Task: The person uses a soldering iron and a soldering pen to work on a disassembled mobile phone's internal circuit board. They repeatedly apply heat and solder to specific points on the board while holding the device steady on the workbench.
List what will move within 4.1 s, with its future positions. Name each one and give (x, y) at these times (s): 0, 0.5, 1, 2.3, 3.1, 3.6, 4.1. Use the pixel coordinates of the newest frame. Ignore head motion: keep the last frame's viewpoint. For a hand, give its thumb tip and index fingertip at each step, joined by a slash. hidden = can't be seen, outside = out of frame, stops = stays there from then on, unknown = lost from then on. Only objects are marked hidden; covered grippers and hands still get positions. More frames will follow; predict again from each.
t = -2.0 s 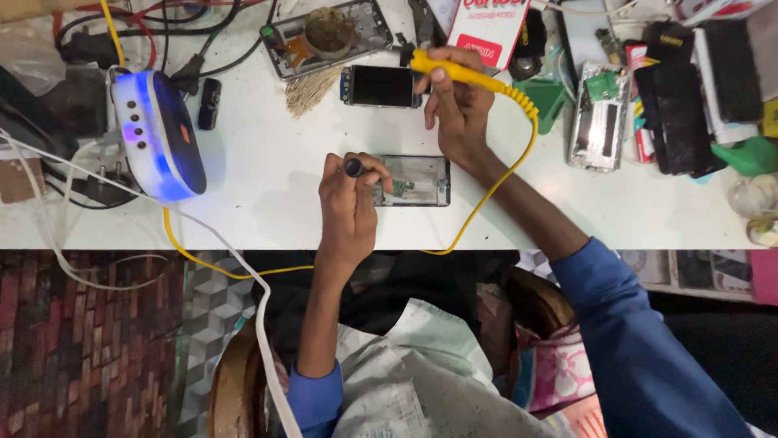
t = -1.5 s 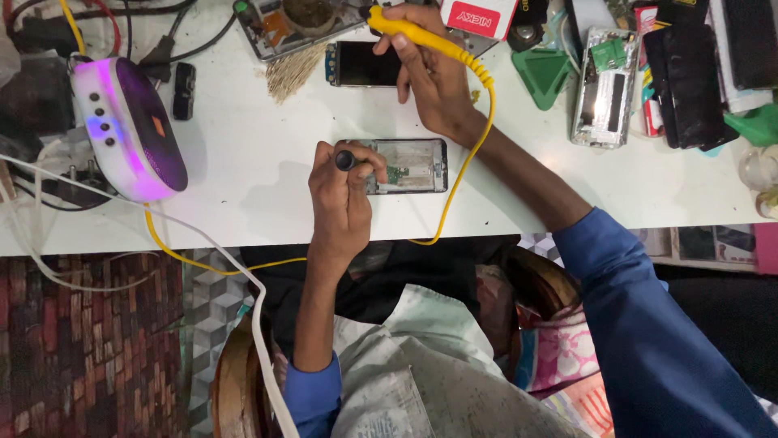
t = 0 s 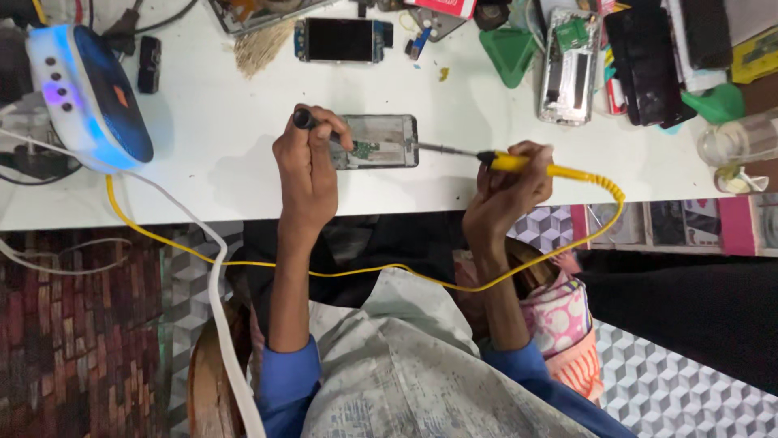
yellow soldering iron: (508, 162) (492, 163) (485, 160) (462, 145) (439, 118) (433, 125) (424, 112)
black precision screwdriver: (305, 119) (313, 125) (317, 129) (324, 135) (324, 132) (321, 130) (316, 128)
left hand: (321, 119)/(338, 129) (330, 121)/(347, 135) (336, 125)/(350, 138) (342, 131)/(357, 143) (343, 129)/(352, 145) (338, 129)/(348, 144) (333, 125)/(345, 140)
right hand: (548, 153)/(515, 161) (535, 149)/(503, 164) (523, 146)/(491, 160) (484, 113)/(467, 139) (425, 103)/(425, 123) (393, 132)/(409, 137) (404, 100)/(411, 118)

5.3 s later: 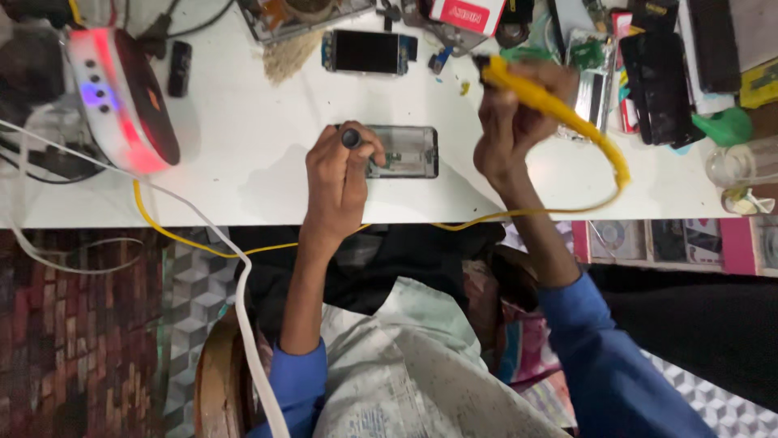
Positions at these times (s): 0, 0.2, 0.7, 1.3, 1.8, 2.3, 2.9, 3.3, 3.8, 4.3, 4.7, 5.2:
yellow soldering iron: (508, 78) outside (404, 3) (466, 12) (530, 172) (500, 170) (496, 172) (495, 176) (492, 178) (469, 129) (461, 134) (458, 125)
right hand: (507, 86)/(521, 69) (465, 3)/outside (407, 12)/outside (440, 5)/(424, 8) (565, 173)/(539, 168) (539, 160)/(509, 171) (534, 158)/(504, 173) (530, 163)/(503, 175) (526, 166)/(498, 179) (457, 114)/(448, 137) (438, 110)/(437, 137) (442, 106)/(443, 117)

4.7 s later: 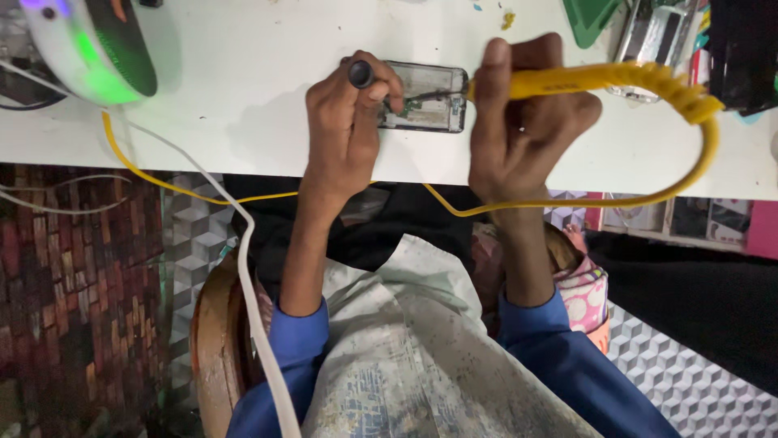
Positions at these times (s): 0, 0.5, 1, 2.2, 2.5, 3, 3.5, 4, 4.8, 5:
yellow soldering iron: (511, 85) (508, 72) (563, 114) (555, 131) (555, 134) (548, 132) (551, 128) (559, 124) stops
right hand: (485, 49)/(477, 86) (491, 44)/(489, 59) (610, 106)/(567, 98) (594, 138)/(566, 126) (603, 136)/(570, 129) (586, 137)/(560, 128) (582, 134)/(561, 127) (601, 126)/(575, 116) (587, 128)/(569, 117) (591, 129)/(570, 118)

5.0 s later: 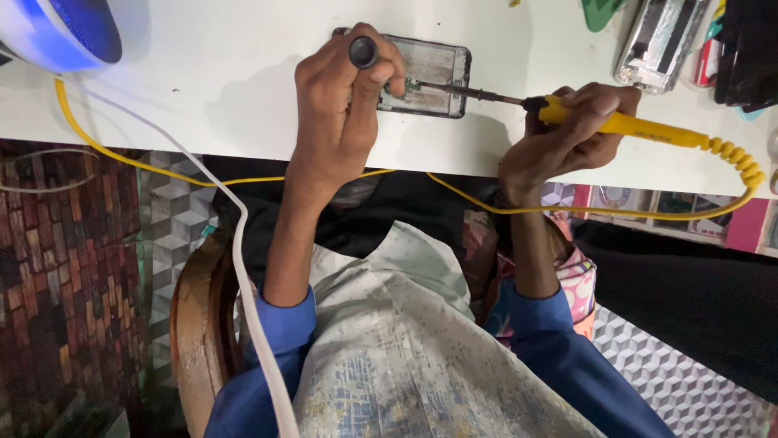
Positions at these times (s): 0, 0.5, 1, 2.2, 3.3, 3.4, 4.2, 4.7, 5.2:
yellow soldering iron: (562, 112) (562, 115) (558, 115) (554, 111) (554, 118) (555, 118) (564, 98) (553, 55) (542, 46)
black precision screwdriver: (362, 51) (364, 52) (358, 51) (377, 59) (376, 61) (376, 60) (386, 70) (382, 65) (378, 61)
left hand: (386, 64)/(394, 84) (388, 60)/(396, 80) (385, 61)/(393, 79) (402, 67)/(398, 85) (398, 65)/(395, 88) (397, 66)/(396, 87) (400, 65)/(396, 94) (395, 67)/(396, 93) (393, 65)/(392, 91)
right hand: (600, 120)/(576, 108) (601, 123)/(578, 111) (595, 125)/(576, 113) (591, 120)/(561, 108) (590, 127)/(564, 117) (589, 128)/(566, 117) (609, 84)/(569, 87) (565, 29)/(551, 28) (512, 37)/(511, 47)

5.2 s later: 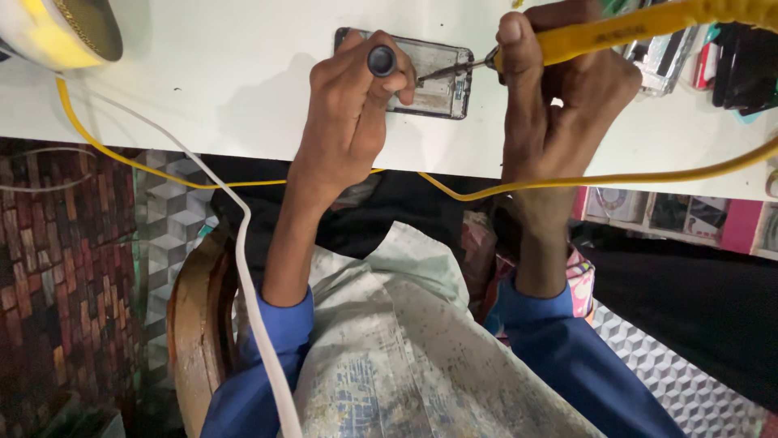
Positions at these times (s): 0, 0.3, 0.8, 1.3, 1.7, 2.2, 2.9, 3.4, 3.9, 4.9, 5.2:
yellow soldering iron: (547, 47) (545, 48) (630, 75) outside outside outside outside (597, 27) (571, 144) (552, 132) (553, 132)
black precision screwdriver: (382, 61) (379, 58) (376, 62) (377, 62) (382, 65) (376, 76) (361, 43) (384, 42) (382, 49) (379, 73) (378, 71)
small green circuit board: hidden hidden (418, 85) (426, 82) (432, 86) (441, 93) (430, 95) (418, 102) (405, 96) (418, 95) (419, 92)
left hand: (397, 66)/(395, 91) (393, 68)/(396, 91) (391, 62)/(387, 96) (397, 62)/(396, 91) (401, 62)/(399, 94) (399, 63)/(417, 67) (376, 47)/(391, 54) (404, 48)/(418, 57) (399, 59)/(410, 59) (388, 86)/(399, 29) (390, 84)/(409, 26)
right hand: (517, 38)/(516, 48) (508, 36)/(527, 20) (665, 82)/(629, 68) outside outside outside outside (638, 35)/(610, 10) (622, 143)/(587, 144) (610, 125)/(563, 132) (614, 126)/(564, 132)

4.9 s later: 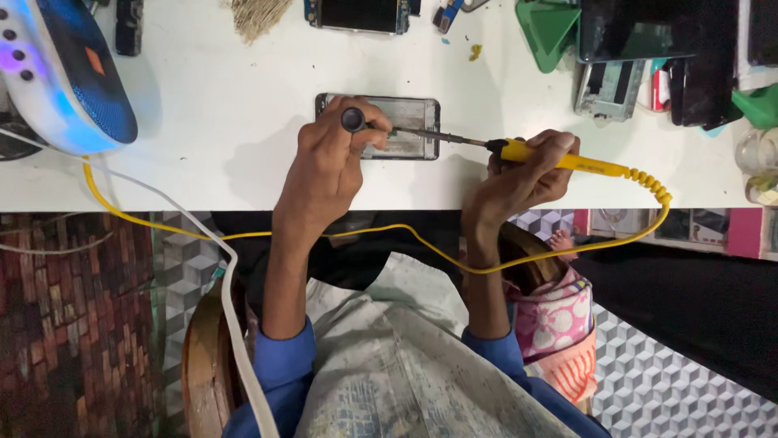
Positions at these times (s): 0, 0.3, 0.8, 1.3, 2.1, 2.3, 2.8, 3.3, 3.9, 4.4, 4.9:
yellow soldering iron: (523, 152) (523, 152) (523, 152) (519, 150) (529, 151) (527, 151) (531, 153) (546, 144) (557, 155) (561, 147) (544, 150)
black precision screwdriver: (353, 119) (352, 118) (354, 118) (352, 115) (335, 128) (341, 131) (356, 116) (375, 151) (381, 149) (358, 162) (367, 150)
small green circuit board: (391, 133) (392, 130) (392, 130) (390, 130) (387, 108) (387, 108) (387, 108) (387, 108) (420, 119) (408, 109) (408, 109)
left hand: (367, 126)/(358, 87) (368, 125)/(367, 84) (370, 127)/(364, 82) (367, 124)/(362, 86) (323, 156)/(354, 140) (331, 156)/(355, 148) (321, 158)/(347, 144) (354, 171)/(379, 162) (379, 149)/(399, 135) (359, 154)/(368, 150) (367, 143)/(378, 140)
right hand: (573, 141)/(534, 150) (575, 143)/(534, 150) (577, 142)/(536, 150) (571, 141)/(532, 151) (579, 149)/(542, 145) (581, 150)/(545, 143) (583, 154)/(549, 151) (592, 141)/(558, 141) (601, 154)/(566, 150) (613, 145)/(577, 141) (590, 149)/(559, 143)

